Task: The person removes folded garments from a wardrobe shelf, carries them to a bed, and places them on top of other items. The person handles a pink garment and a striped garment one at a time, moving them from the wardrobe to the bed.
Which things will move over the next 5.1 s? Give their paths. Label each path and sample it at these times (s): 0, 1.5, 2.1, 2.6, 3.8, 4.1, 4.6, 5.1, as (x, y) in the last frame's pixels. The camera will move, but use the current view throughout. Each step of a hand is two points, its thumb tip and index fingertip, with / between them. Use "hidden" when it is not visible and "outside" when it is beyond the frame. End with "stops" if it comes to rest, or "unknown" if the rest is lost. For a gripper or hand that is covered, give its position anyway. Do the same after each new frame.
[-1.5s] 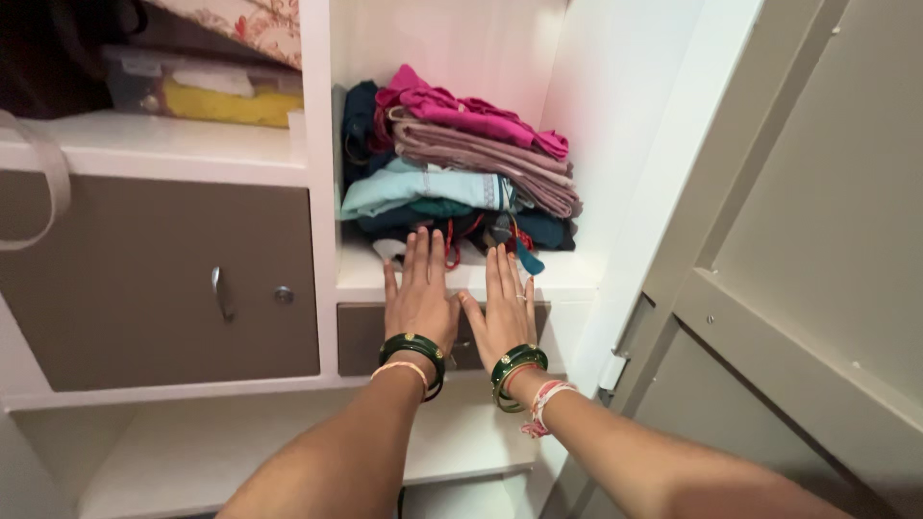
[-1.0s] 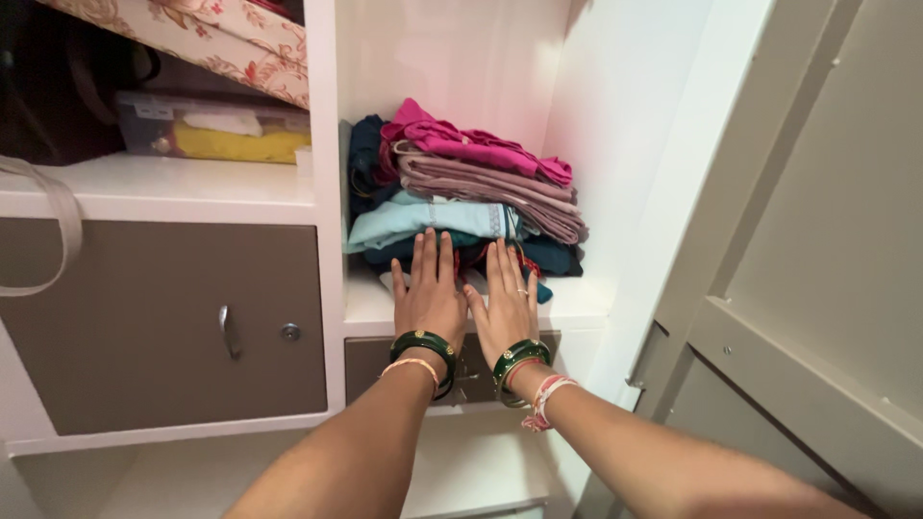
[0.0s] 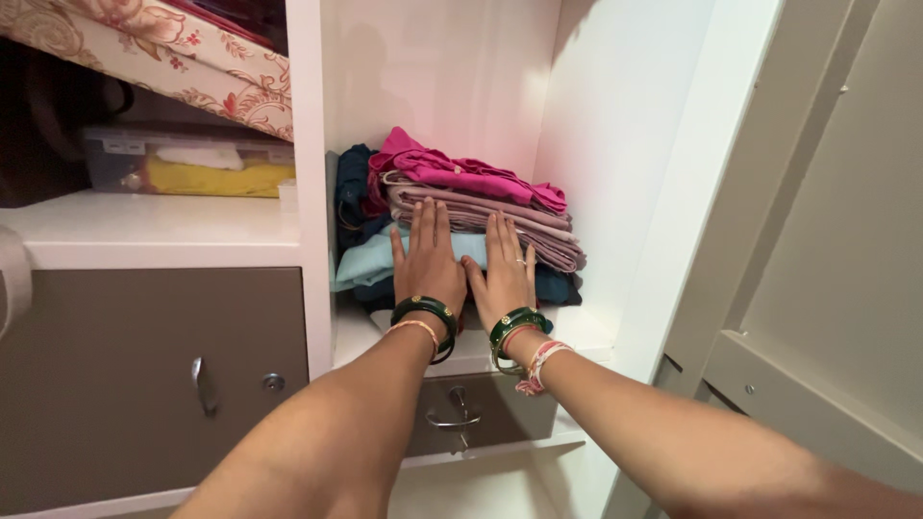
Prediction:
left hand: (461, 260)/(437, 202) (469, 165)/(467, 123) (462, 163)/(464, 168) (463, 162)/(467, 163) (472, 180)/(480, 172) (476, 192)/(481, 178) (462, 177)/(459, 156) (453, 177)/(424, 156)
right hand: (465, 259)/(497, 214) (481, 199)/(480, 191) (478, 199)/(475, 192) (480, 204)/(475, 194) (510, 141)/(498, 164) (509, 142)/(497, 165) (496, 167)/(490, 183) (504, 176)/(497, 185)

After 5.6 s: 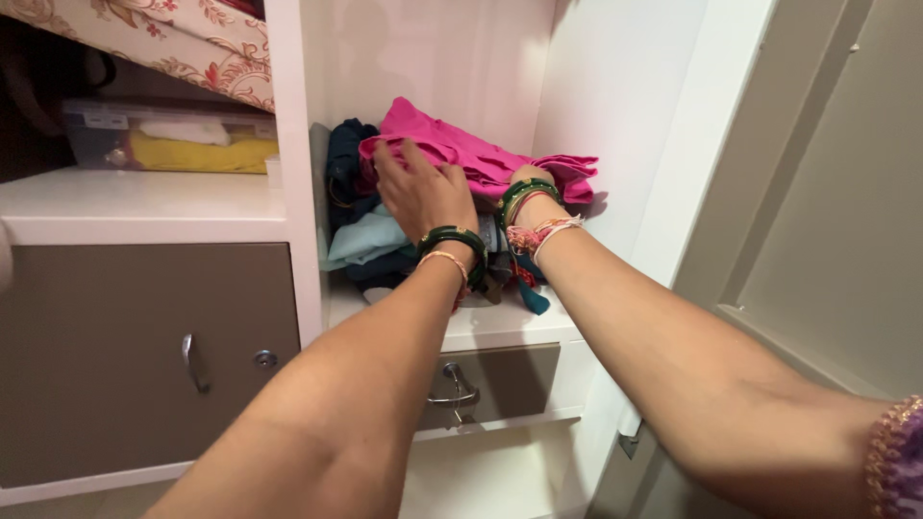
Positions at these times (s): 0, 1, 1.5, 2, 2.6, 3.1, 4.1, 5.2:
folded bright pink garment: (476, 157) (477, 159) (477, 164) (481, 169) (477, 184) (482, 202) (495, 220) (492, 303)
left hand: (444, 159)/(405, 142) (467, 152)/(442, 197) (454, 193)/(448, 195) (456, 203)/(441, 199) (482, 203)/(430, 223) (463, 230)/(434, 236) (459, 270)/(428, 259) (451, 360)/(414, 347)
right hand: (510, 172)/(506, 176) (515, 190)/(518, 183) (532, 176)/(540, 205) (533, 184)/(552, 226) (518, 208)/(511, 232) (519, 228)/(530, 255) (528, 272)/(555, 266) (541, 354)/(564, 343)

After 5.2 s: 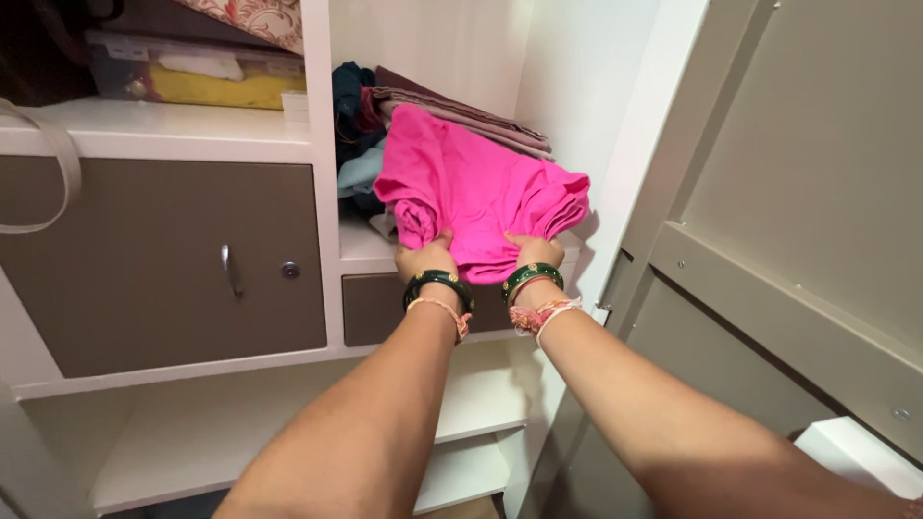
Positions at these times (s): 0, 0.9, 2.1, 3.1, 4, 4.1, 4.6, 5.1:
folded bright pink garment: (477, 195) (489, 289) outside outside outside outside outside outside
left hand: (450, 228)/(424, 223) (461, 342)/(424, 339) outside outside outside outside outside outside
right hand: (511, 234)/(528, 229) (531, 328)/(550, 321) outside outside outside outside outside outside

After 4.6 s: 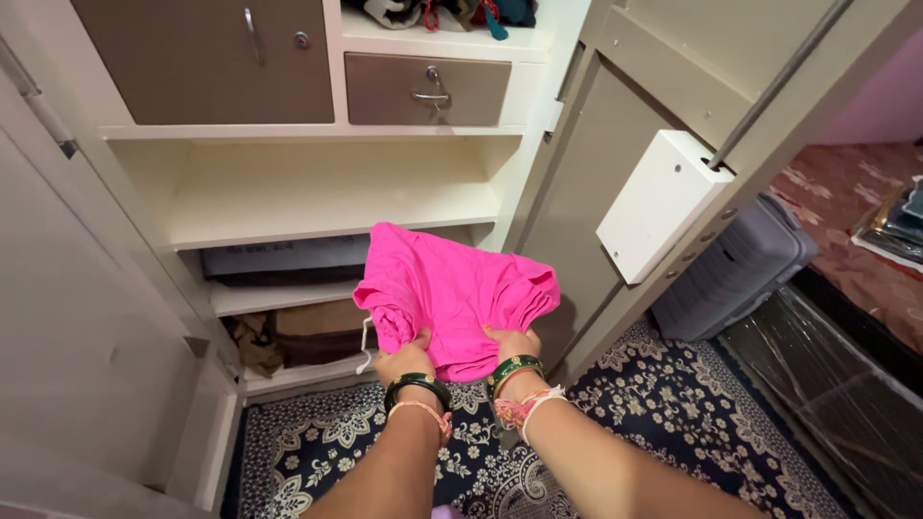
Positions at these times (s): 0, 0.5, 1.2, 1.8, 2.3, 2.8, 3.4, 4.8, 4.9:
folded bright pink garment: (456, 300) (484, 358) (506, 433) (520, 494) outside outside outside outside outside
left hand: (427, 326)/(408, 325) (461, 396)/(437, 400) (480, 470)/(438, 487) outside outside outside outside (768, 518)/(731, 494) (773, 517)/(744, 509)
right hand: (488, 323)/(510, 318) (515, 380)/(535, 377) (537, 463)/(558, 456) outside outside outside outside outside outside

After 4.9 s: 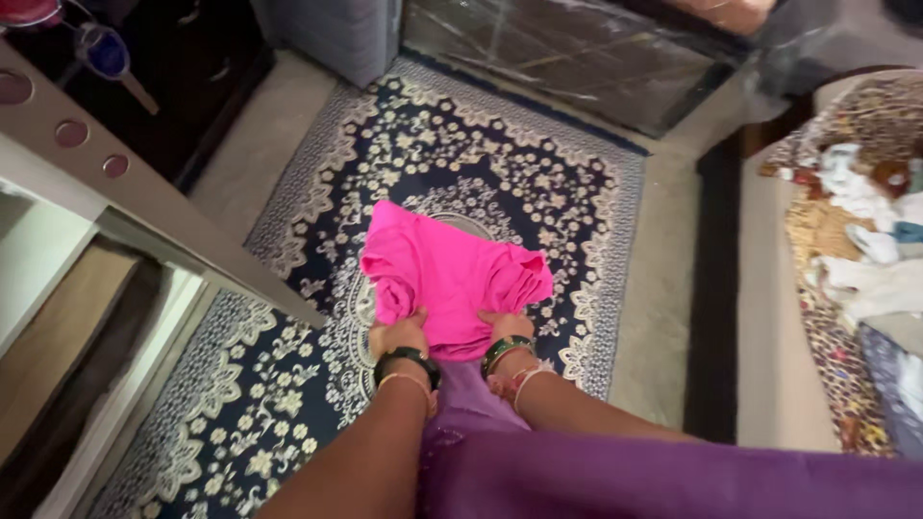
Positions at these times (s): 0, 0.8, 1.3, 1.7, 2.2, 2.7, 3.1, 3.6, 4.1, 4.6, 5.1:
folded bright pink garment: (453, 280) (466, 214) (487, 187) (515, 155) (527, 125) (529, 86) (534, 55) (534, 10) outside outside outside
left hand: (424, 309)/(408, 320) (445, 226)/(429, 230) (460, 200)/(418, 204) (492, 164)/(455, 173) (510, 125)/(473, 137) (517, 81)/(495, 93) (518, 55)/(490, 66) (517, 7)/(500, 10) outside outside outside
right hand: (483, 313)/(507, 317) (491, 246)/(505, 259) (510, 213)/(523, 231) (536, 181)/(544, 197) (544, 155)/(552, 175) (548, 118)/(557, 138) (554, 77)/(563, 98) (550, 37)/(556, 61) (556, 29)/(567, 50) outside/(569, 3) outside

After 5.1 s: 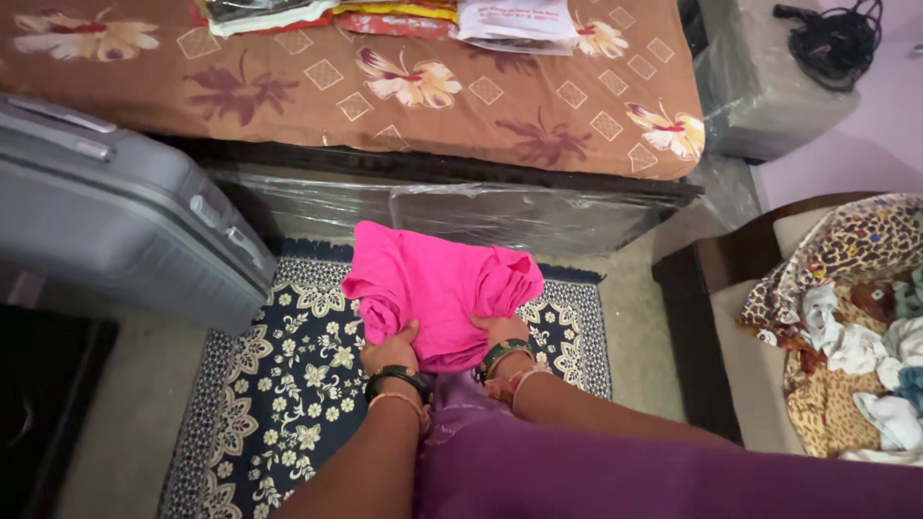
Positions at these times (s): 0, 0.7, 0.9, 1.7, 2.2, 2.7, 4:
folded bright pink garment: (440, 293) (443, 204) (442, 188) (427, 126) (428, 93) (439, 71) (457, 19)
left hand: (415, 320)/(387, 330) (424, 218)/(397, 223) (426, 195)/(402, 203) (409, 127)/(388, 130) (408, 88)/(391, 95) (423, 76)/(405, 87) (433, 17)/(418, 23)
right hand: (474, 315)/(486, 323) (473, 234)/(486, 242) (475, 217)/(488, 223) (457, 159)/(471, 166) (457, 123)/(469, 134) (467, 98)/(479, 108) (474, 51)/(483, 61)

